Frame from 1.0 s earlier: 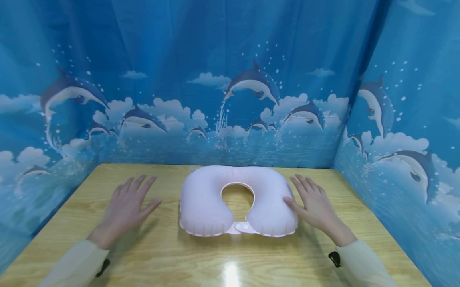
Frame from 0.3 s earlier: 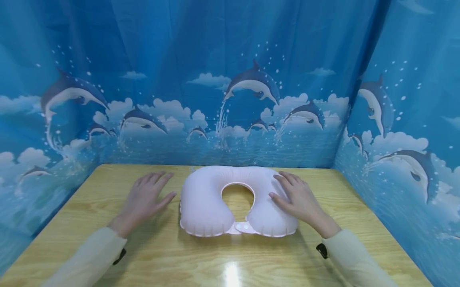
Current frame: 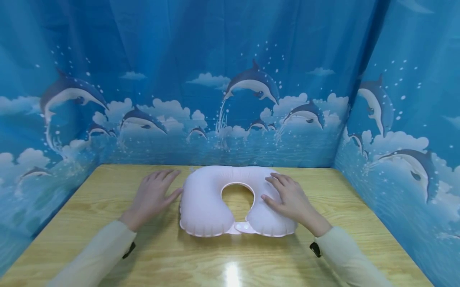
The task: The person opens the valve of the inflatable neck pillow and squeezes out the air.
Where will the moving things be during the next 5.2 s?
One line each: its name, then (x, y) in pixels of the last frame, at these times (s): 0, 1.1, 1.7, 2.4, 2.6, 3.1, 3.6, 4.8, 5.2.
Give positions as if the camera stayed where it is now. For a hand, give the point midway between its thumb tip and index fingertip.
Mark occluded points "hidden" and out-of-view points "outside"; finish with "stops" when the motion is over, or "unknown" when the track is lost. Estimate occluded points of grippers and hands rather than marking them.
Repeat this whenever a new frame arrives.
left hand: (180, 180) (191, 167) (193, 169) (193, 170) (193, 170) (192, 171) (192, 171) (192, 171) (195, 174)
right hand: (264, 188) (257, 194) unknown

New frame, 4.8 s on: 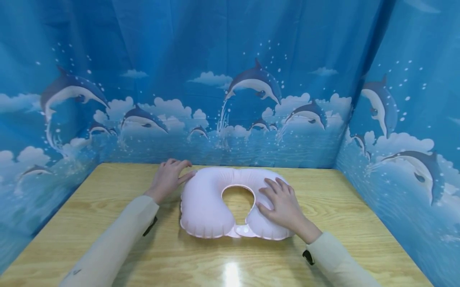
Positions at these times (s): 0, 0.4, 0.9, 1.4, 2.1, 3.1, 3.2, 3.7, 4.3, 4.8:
left hand: (193, 171) (195, 174) (196, 178) (197, 182) (198, 185) (198, 187) (198, 187) stops
right hand: (259, 198) (258, 198) (257, 195) (249, 185) (225, 176) (204, 182) (204, 182) (204, 185) stops

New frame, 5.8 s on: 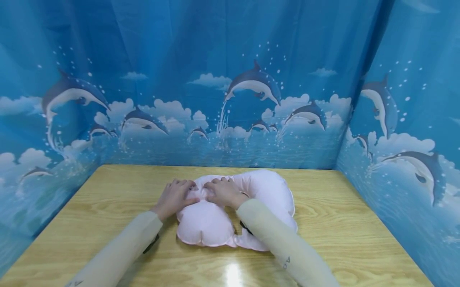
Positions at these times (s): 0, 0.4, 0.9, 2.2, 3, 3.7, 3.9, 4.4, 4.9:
right hand: (203, 193) (203, 194) (204, 195) (207, 195) (232, 185) (254, 191) (254, 192) (254, 196) (253, 199)

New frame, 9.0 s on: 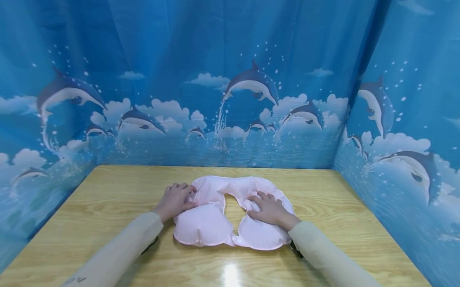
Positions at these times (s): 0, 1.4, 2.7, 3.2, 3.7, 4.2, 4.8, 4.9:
right hand: (247, 205) (246, 221) (246, 222) (253, 234) (253, 225) (252, 220) (260, 219) (261, 220)

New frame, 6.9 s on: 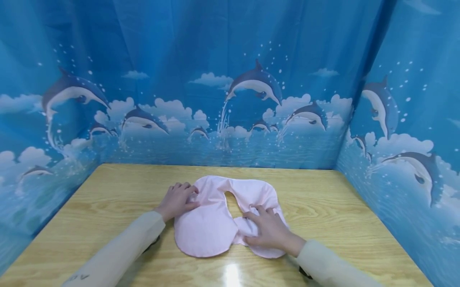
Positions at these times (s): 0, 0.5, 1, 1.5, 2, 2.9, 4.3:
right hand: (243, 228) (238, 223) (232, 225) (232, 217) (234, 215) (237, 216) (249, 236)

